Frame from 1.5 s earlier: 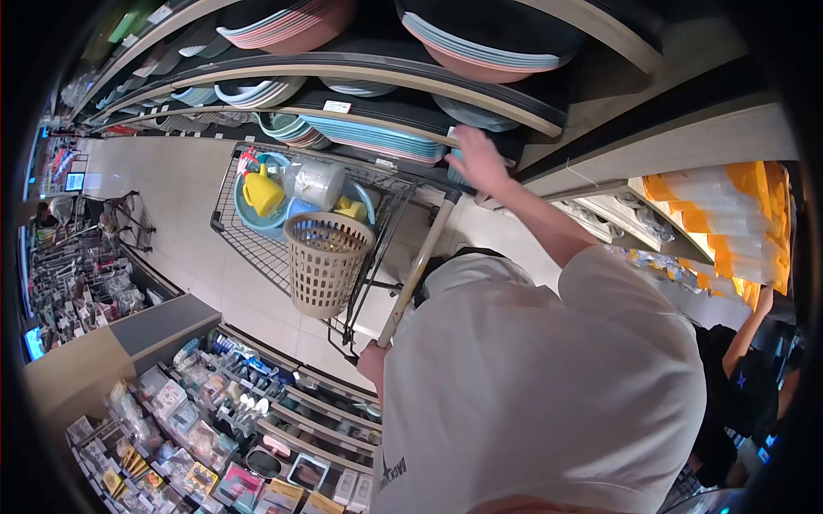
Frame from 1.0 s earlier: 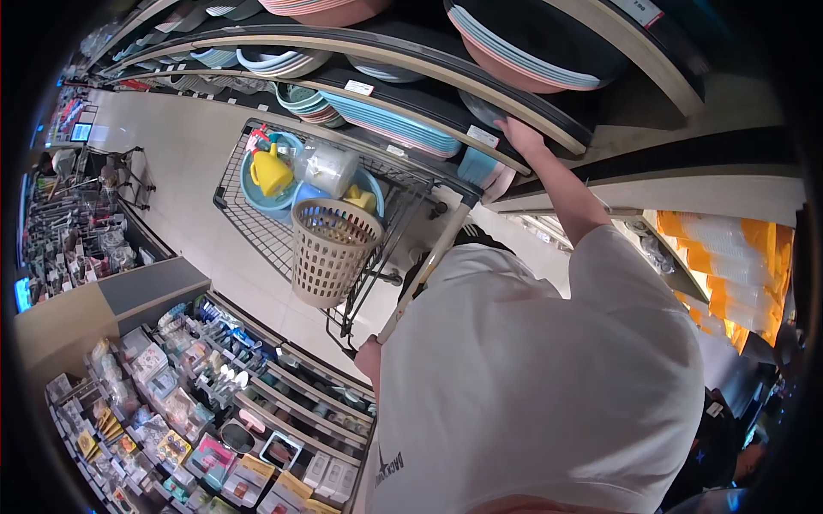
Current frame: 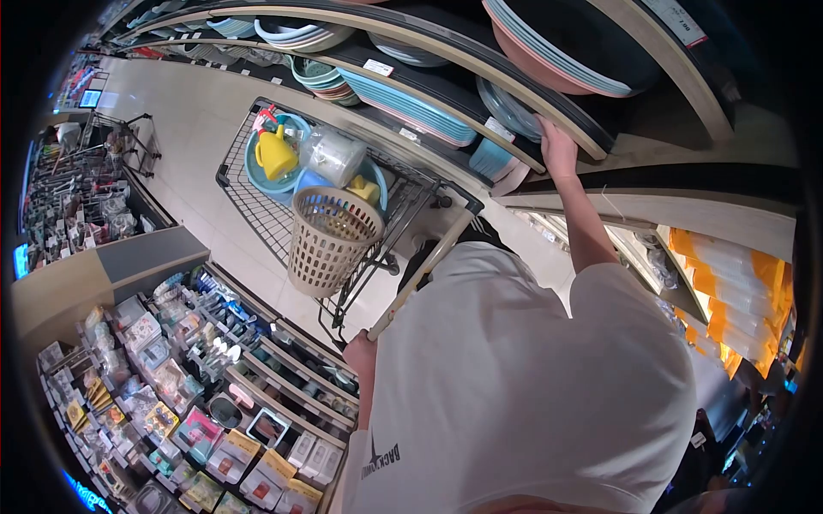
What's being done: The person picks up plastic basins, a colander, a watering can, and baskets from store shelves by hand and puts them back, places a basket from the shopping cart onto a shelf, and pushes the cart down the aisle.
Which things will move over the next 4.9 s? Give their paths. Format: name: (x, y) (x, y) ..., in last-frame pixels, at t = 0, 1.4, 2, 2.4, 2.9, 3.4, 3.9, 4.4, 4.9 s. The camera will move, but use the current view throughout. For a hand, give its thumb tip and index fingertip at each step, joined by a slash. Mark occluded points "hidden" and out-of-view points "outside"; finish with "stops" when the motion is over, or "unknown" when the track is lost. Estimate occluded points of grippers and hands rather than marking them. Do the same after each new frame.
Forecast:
metal wire shopping cart: (334, 212) (315, 245) stops
clear plastic basin with white label: (517, 104) (381, 201) (359, 209) (348, 210) (351, 205) (362, 200) (384, 207) (383, 199) (421, 176)
left hand: (371, 335)/(367, 340) (345, 273)/(322, 242) (356, 303)/(308, 261) (350, 307)/(301, 266) (354, 303)/(302, 264) (322, 303)/(305, 262) (377, 309)/(341, 268) (374, 301)/(321, 261) (405, 254)/(367, 224)
right hand: (545, 130)/(538, 114) (456, 265)/(443, 264) (484, 213)/(479, 194) (470, 208)/(464, 187) (468, 207)/(466, 179) (471, 207)/(487, 163) (475, 209)/(458, 196) (480, 199)/(475, 177) (516, 205)/(499, 198)

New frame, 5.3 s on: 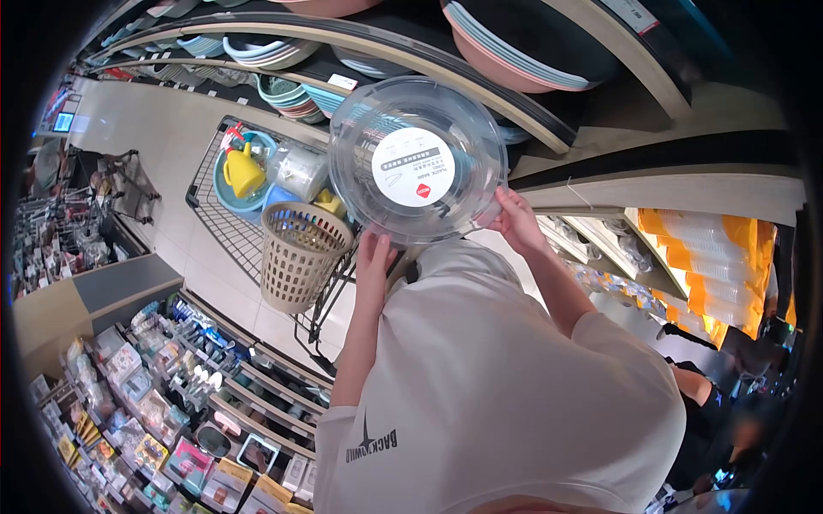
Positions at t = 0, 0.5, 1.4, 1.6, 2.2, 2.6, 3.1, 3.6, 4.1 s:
metal wire shopping cart: (306, 229) (306, 229) (311, 226) (305, 222) (272, 239) (252, 223) (210, 180) (183, 134) (156, 124)
clear plastic basin with white label: (417, 163) (469, 137) (484, 108) (495, 101) (495, 101) (495, 101) (495, 101) (495, 101) hidden
left hand: (381, 236)/(377, 225) (414, 231)/(410, 218) (390, 295)/(385, 286) (376, 320)/(368, 315) (353, 329)/(338, 338) (327, 304)/(311, 313) (269, 252)/(256, 264) (218, 198)/(207, 212) (182, 177)/(174, 190)
right hand: (501, 188)/(484, 188) (532, 181)/(516, 180) (516, 115)/(511, 113) (510, 127)/(504, 135) (401, 257)/(394, 248) (375, 217)/(374, 213) (316, 165)/(316, 161) (258, 119)/(259, 117) (220, 107)/(220, 106)

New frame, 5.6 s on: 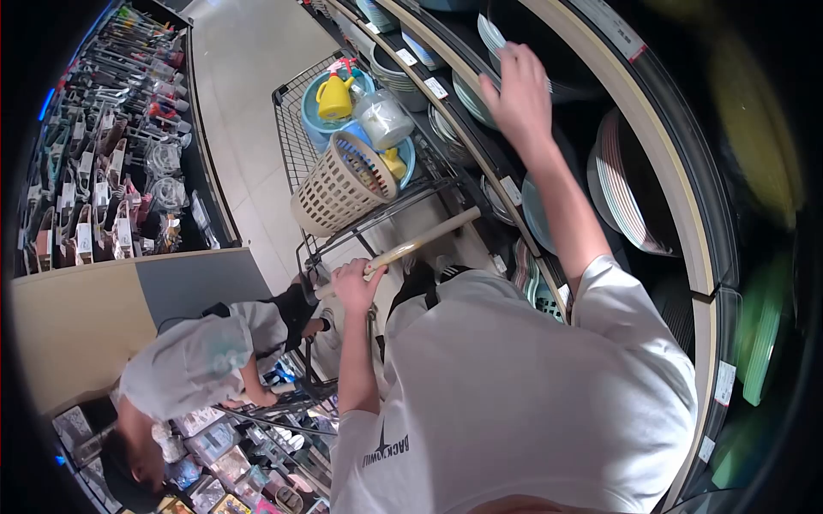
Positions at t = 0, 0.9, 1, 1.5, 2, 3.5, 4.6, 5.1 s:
metal wire shopping cart: (363, 167) (356, 130) (354, 129) (340, 112) stops
gray-blue basin with flower imprint: (527, 54) (500, 49) (488, 44) (360, 80) (340, 96) (377, 102) (375, 120) (361, 111)
left hand: (385, 267)/(369, 266) (376, 205)/(365, 207) (374, 204)/(363, 206) (326, 133)/(329, 127) (336, 156)/(326, 147) (353, 116)/(311, 88) (295, 147)/(322, 129) (309, 143)/(322, 130)
right hand: (482, 72)/(501, 53) (490, 57)/(496, 55) (488, 58)/(487, 50) (410, 114)/(401, 110) (402, 109)/(402, 73) (413, 144)/(411, 129) (417, 88)/(415, 71) (422, 97)/(416, 110)

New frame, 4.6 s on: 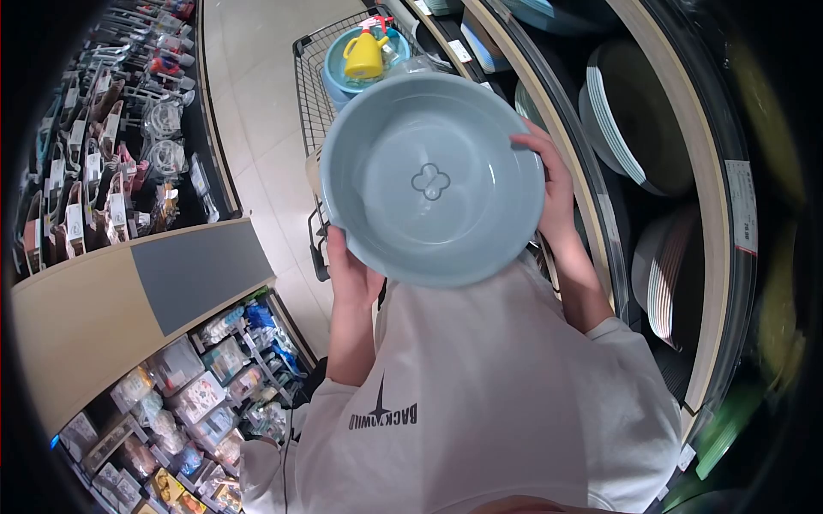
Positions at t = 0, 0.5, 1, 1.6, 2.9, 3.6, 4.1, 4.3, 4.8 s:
metal wire shopping cart: (379, 139) (379, 139) (379, 139) (379, 139) (329, 88) (311, 18) (292, 2) outside outside
gray-blue basin with flower imprint: (432, 180) (410, 157) (597, 87) (636, 121) (636, 121) (636, 121) (636, 121) (636, 121) hidden
left hand: (312, 232)/(355, 195) (334, 231)/(354, 193) (387, 200)/(418, 185) (385, 202)/(405, 202) (334, 181)/(333, 190) (300, 101)/(297, 110) (289, 69)/(276, 79) (287, 61)/(274, 70) (275, 50)/(266, 57)
right hand: (509, 164)/(513, 135) (515, 188)/(499, 201) (655, 174)/(636, 163) (622, 153)/(609, 138) (460, 122)/(463, 125) (404, 45)/(410, 49) (376, 19)/(384, 25) outside outside

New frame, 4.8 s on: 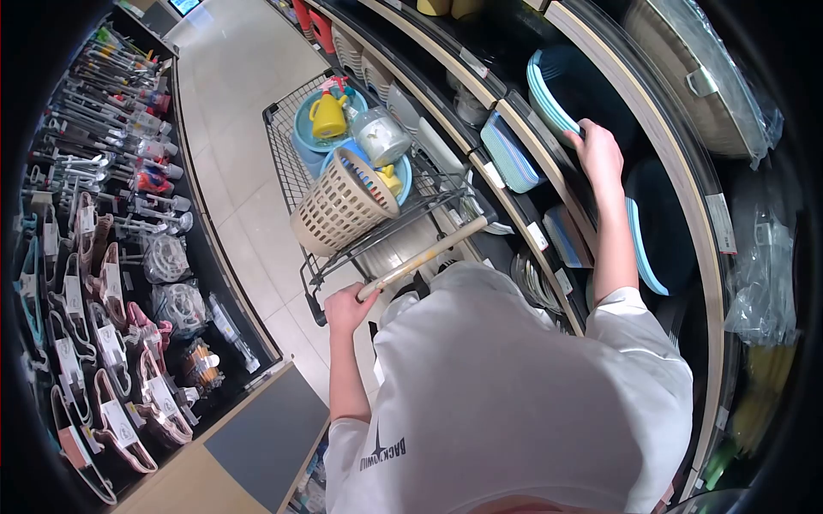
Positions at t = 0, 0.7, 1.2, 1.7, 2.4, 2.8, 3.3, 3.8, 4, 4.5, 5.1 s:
light blue plastic colander: (581, 98) (586, 99) (553, 66) (395, 161) (377, 199) (374, 201) (373, 205) (378, 224) (384, 217) (395, 215) (399, 215)
left hand: (378, 292)/(363, 296) (372, 296)/(357, 300) (370, 296)/(355, 301) (313, 278)/(318, 233) (352, 299)/(335, 266) (351, 298)/(333, 264) (321, 290)/(325, 262) (286, 283)/(288, 247) (306, 273)/(294, 243) (304, 275)/(314, 253) (308, 271)/(320, 252)
right hand: (566, 131)/(581, 130) (609, 134)/(617, 127) (598, 131)/(599, 119) (487, 211)/(473, 201) (457, 206)/(462, 168) unknown

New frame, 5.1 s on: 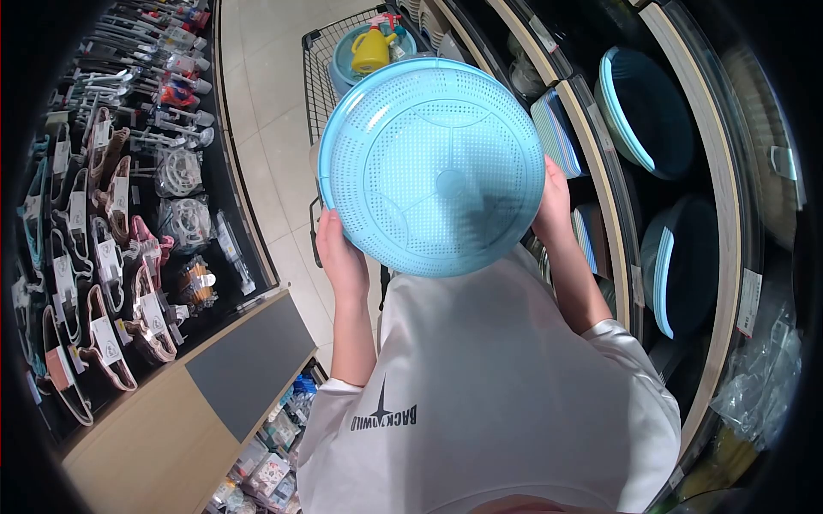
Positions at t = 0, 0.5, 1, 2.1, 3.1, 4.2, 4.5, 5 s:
light blue plastic colander: (432, 170) (432, 169) (432, 165) (443, 183) (642, 109) (649, 103) stops
left hand: (331, 210)/(347, 192) (332, 210)/(349, 193) (332, 210)/(347, 194) (352, 209)/(331, 177) (381, 175)/(398, 166) (340, 196)/(356, 191) (352, 210)/(355, 202) (354, 244)/(352, 231)
right hand: (537, 151)/(512, 153) (537, 151)/(515, 154) (539, 148)/(515, 152) (527, 152)/(521, 139) (669, 180)/(657, 169) (646, 137)/(665, 135) (601, 129)/(607, 115) (487, 203)/(485, 196)

